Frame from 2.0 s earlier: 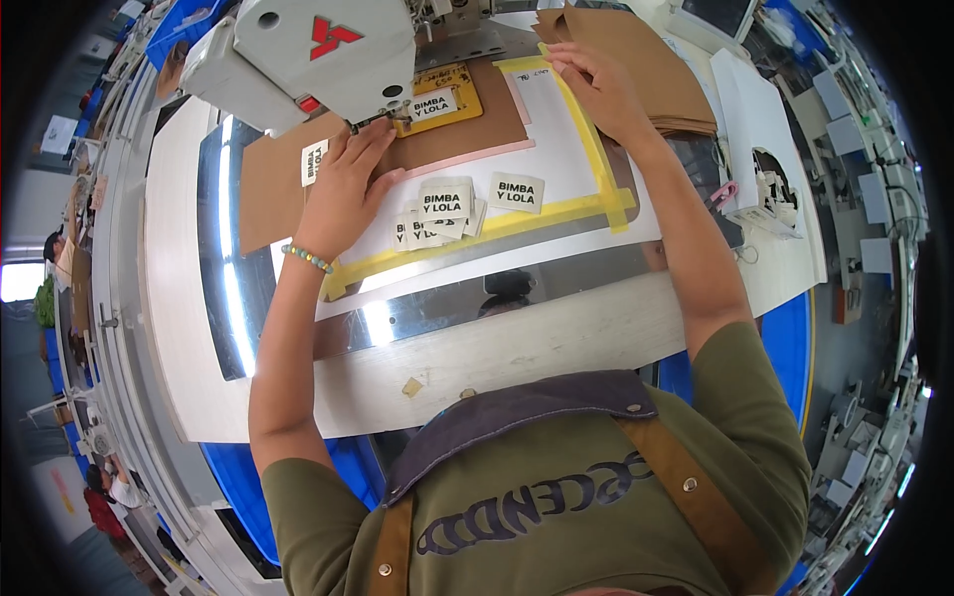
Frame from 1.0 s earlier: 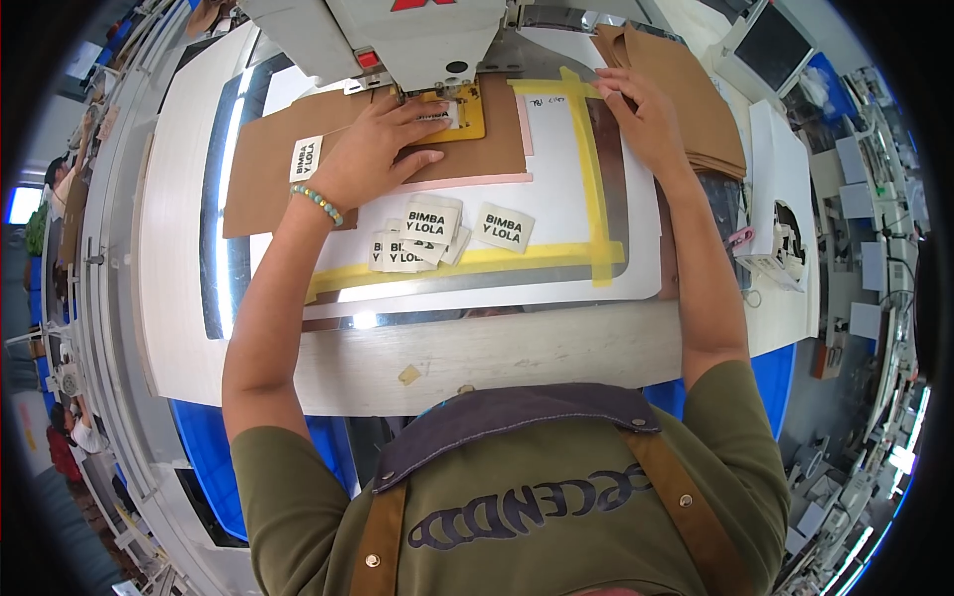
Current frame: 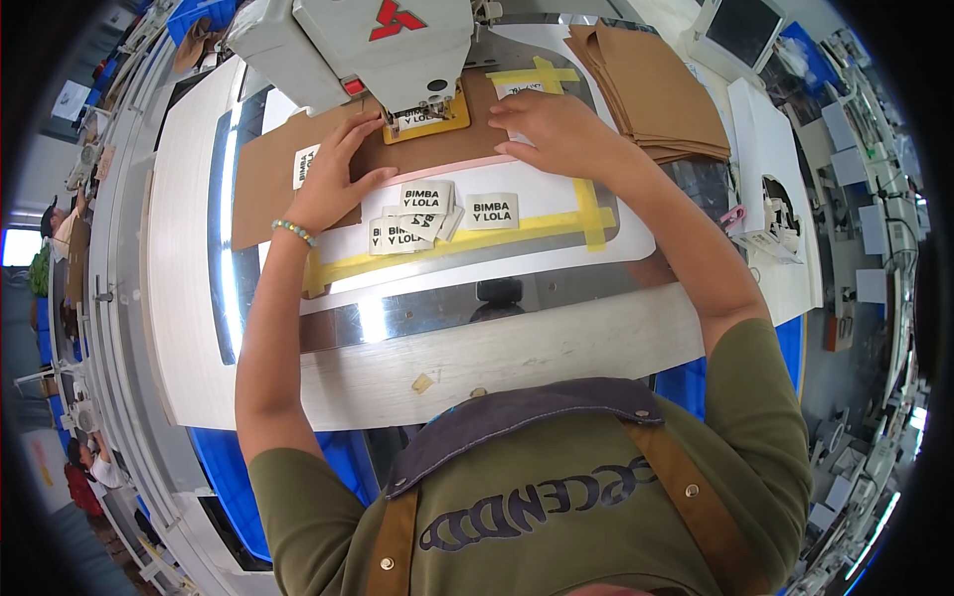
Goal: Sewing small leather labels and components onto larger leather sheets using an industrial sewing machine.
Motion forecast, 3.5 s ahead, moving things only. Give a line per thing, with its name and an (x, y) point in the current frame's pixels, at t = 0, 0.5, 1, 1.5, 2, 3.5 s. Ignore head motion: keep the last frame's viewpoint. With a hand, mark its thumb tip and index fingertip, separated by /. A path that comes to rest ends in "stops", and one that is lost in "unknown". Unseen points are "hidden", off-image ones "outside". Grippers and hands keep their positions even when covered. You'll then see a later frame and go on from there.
brown leather sheet: (286, 173) (286, 173) (288, 191) (210, 201) stops
brown leather sheet: (435, 137) (432, 141) (436, 156) (293, 163) (290, 173) (290, 173)
brown leather sheet: hidden hidden hidden (641, 82) (641, 82) (507, 126)
left hand: (386, 168)/(380, 125) (369, 163)/(371, 140) (359, 190)/(372, 170) (239, 226)/(243, 194) (378, 230)/(388, 186) (448, 184)/(463, 169)
right hand: (502, 143)/(496, 120) (489, 163)/(492, 126) (510, 165)/(514, 157) (644, 124)/(656, 116) (646, 117)/(657, 115) (586, 167)/(571, 156)

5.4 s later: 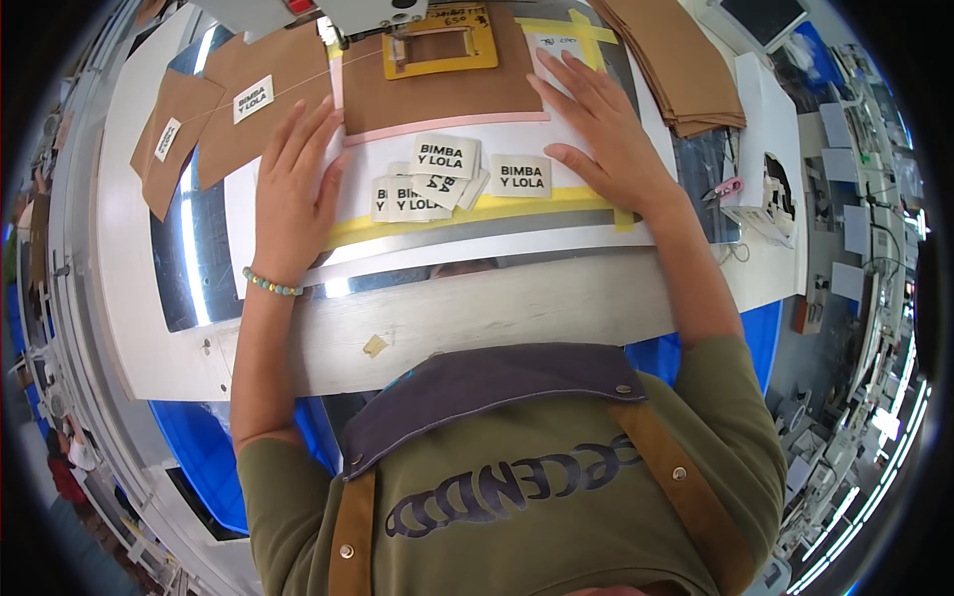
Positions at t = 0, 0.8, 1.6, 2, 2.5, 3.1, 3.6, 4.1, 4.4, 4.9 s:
torn-open white box of labels: (766, 149) (766, 149) (766, 149) (766, 149) (766, 149) (766, 149) (760, 130) (751, 123) (754, 117) (729, 61)
left hand: (333, 161)/(341, 110) (360, 172)/(362, 120) (348, 192)/(370, 153) (351, 194)/(368, 162) (354, 197)/(377, 171) (354, 198)/(375, 174) (358, 200)/(375, 179) (355, 202)/(372, 181) (358, 202)/(375, 181) (362, 200)/(381, 180)
right hand: (542, 149)/(531, 85) (540, 156)/(523, 102) (503, 191)/(504, 176) (749, 248)/(752, 225) (747, 256)/(751, 241) (736, 256)/(743, 238) (765, 212)/(789, 201) (735, 182)/(757, 185) (750, 181)/(766, 191) (804, 196)/(814, 200)

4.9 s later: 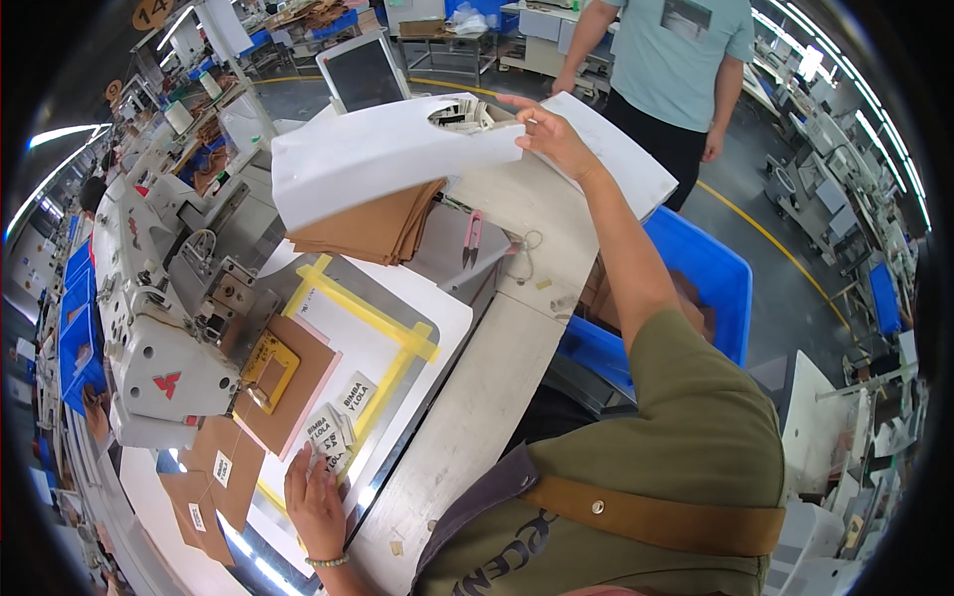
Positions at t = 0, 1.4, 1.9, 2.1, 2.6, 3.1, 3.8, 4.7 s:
torn-open white box of labels: (395, 152) (433, 130) (472, 145) stops
closed flat white box: (611, 155) (611, 155) (611, 155) (611, 155) (596, 160) (640, 163) (293, 463) outside
left hand: (323, 478)/(320, 460) (323, 479)/(318, 458) (321, 478)/(315, 458) (316, 479)/(308, 458) (305, 488)/(300, 463) (328, 512)/(324, 485) (388, 499)/(305, 496) outside
right hand: (515, 143)/(523, 133) (491, 170)/(507, 162) (481, 208)/(500, 191) (513, 187)/(536, 156) (653, 181)/(639, 193) (682, 204)/(677, 194) (484, 339)/(423, 324) (408, 451)/(396, 448)

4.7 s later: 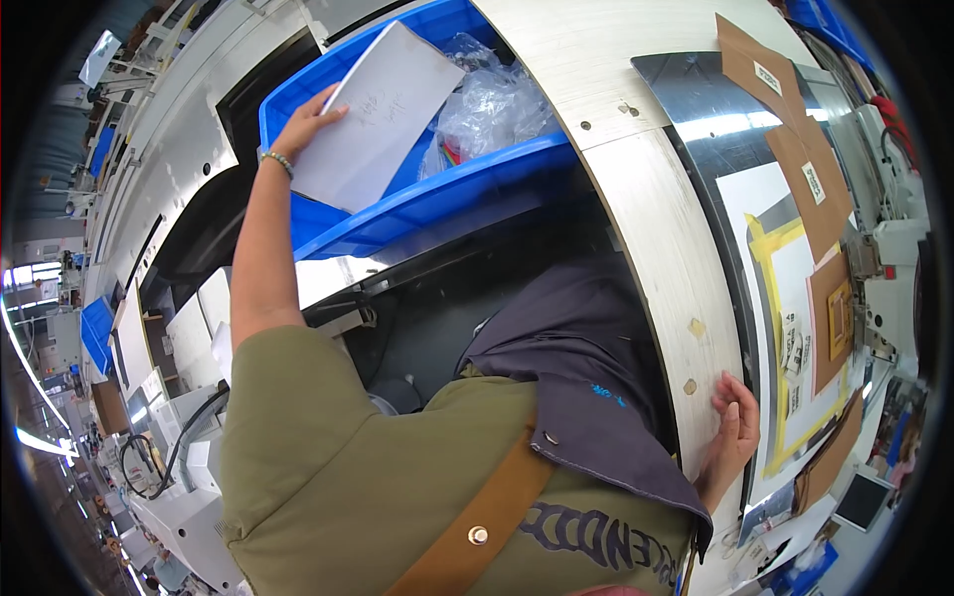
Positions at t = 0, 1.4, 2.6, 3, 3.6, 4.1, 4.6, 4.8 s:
closed flat white box: (373, 119) (356, 168) hidden hidden hidden hidden hidden hidden
white BIMBA Y LOLA label: (788, 396) (788, 396) (788, 396) (788, 396) (793, 385) (770, 388) stops
left hand: (345, 109)/(340, 86) (274, 169)/(247, 162) unknown

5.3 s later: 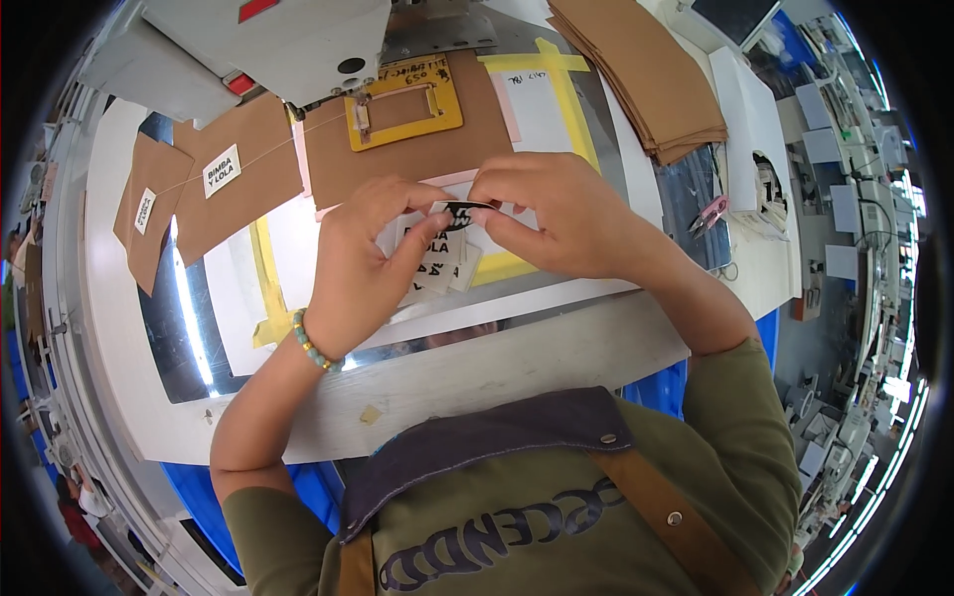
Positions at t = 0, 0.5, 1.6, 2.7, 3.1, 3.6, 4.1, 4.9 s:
brown leather sheet: (405, 137) (405, 137) (405, 137) (397, 136) (395, 125) (425, 110) (410, 145) (403, 134)
white BIMBA Y LOLA label: (468, 209) (406, 111) (389, 113) (384, 105) (380, 93) (392, 91) (377, 119) (373, 108)
left hand: (441, 236)/(443, 184) (361, 170)/(356, 119) (379, 187)/(375, 132) (338, 176)/(337, 130) (323, 169)/(324, 121) (340, 169)/(348, 115) (357, 172)/(369, 129) (353, 163)/(369, 119)
right hand: (479, 233)/(481, 211) (449, 118)/(442, 114) (436, 132)/(403, 125) (424, 122)/(389, 114) (422, 119)/(394, 108) (534, 71)/(521, 58) (545, 74)/(534, 61) (545, 73)/(535, 65)

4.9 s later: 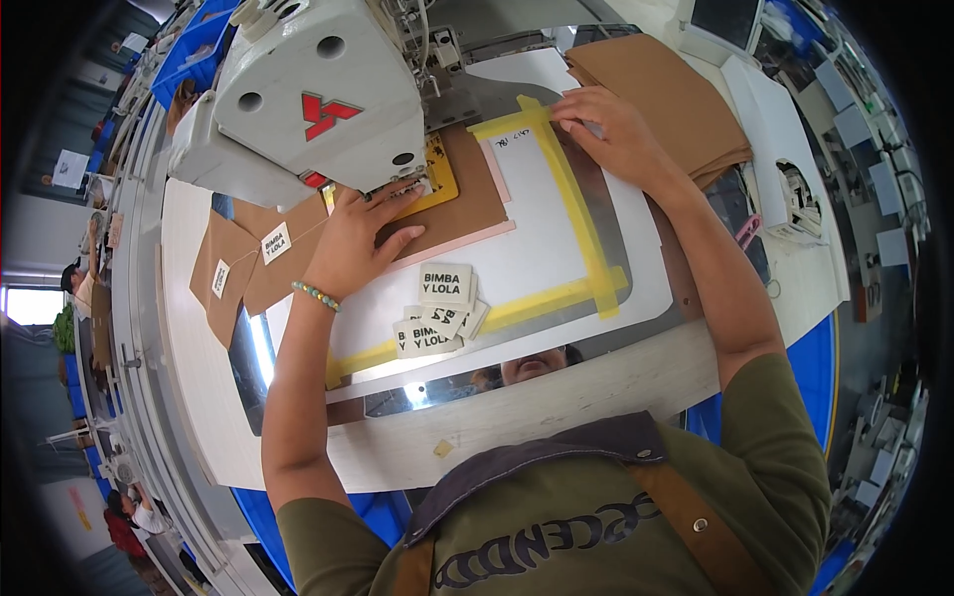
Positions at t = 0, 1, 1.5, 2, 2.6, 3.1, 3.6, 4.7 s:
brown leather sheet: (279, 247) (279, 247) (279, 247) (226, 273) (214, 313) (216, 391) (234, 391) (234, 391)
brown leather sheet: (447, 206) (416, 199) (448, 211) (307, 249) (286, 235) (254, 264) (259, 275) (259, 275)
white BIMBA Y LOLA label: (419, 183) (412, 179) (438, 186) (298, 251) (281, 236) (252, 267) stops
left hand: (409, 231)/(418, 190) (317, 258)/(324, 209) (369, 244)/(377, 226) (251, 310)/(256, 286) (281, 267)/(250, 241) (253, 290)/(216, 284) (498, 339)/(492, 269) (492, 343)/(495, 276)
right hand: (568, 125)/(558, 119) (506, 210)/(491, 196) (497, 241)/(490, 224) (615, 193)/(608, 183) (630, 199)/(625, 188) (593, 246)/(580, 227) (522, 295)/(514, 272) (697, 120)/(691, 109)

